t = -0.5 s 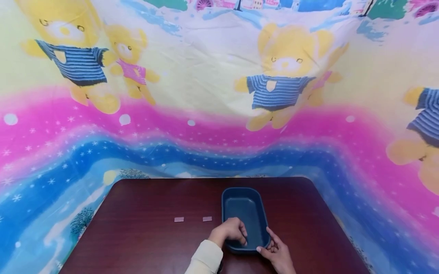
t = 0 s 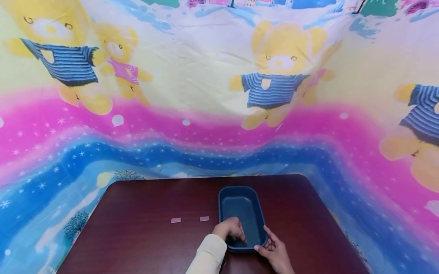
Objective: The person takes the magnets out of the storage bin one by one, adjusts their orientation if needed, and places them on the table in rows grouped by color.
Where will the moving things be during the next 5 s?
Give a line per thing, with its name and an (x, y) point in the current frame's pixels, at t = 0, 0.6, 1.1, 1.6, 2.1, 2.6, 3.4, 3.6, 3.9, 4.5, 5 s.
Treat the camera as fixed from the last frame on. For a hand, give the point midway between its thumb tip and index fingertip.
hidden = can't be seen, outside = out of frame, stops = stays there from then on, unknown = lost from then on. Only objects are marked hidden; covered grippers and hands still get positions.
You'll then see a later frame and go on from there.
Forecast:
left hand: (247, 241) (250, 229) (244, 225) (241, 230) (248, 230) (246, 229) (251, 225) (252, 223) (254, 223) (255, 223) (255, 218)

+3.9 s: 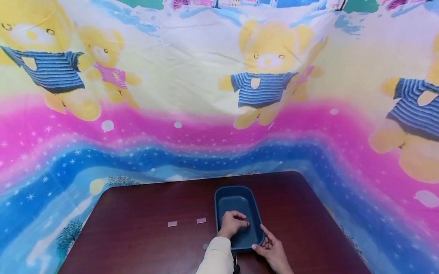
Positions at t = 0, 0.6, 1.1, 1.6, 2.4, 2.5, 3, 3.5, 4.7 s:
round gray magnet: (248, 225) (248, 224) (248, 218) (243, 216) (230, 220) (227, 221) (215, 228) (193, 238) (169, 250)
left hand: (250, 222) (251, 222) (251, 217) (246, 217) (233, 221) (230, 222) (217, 229) (196, 240) (172, 252)

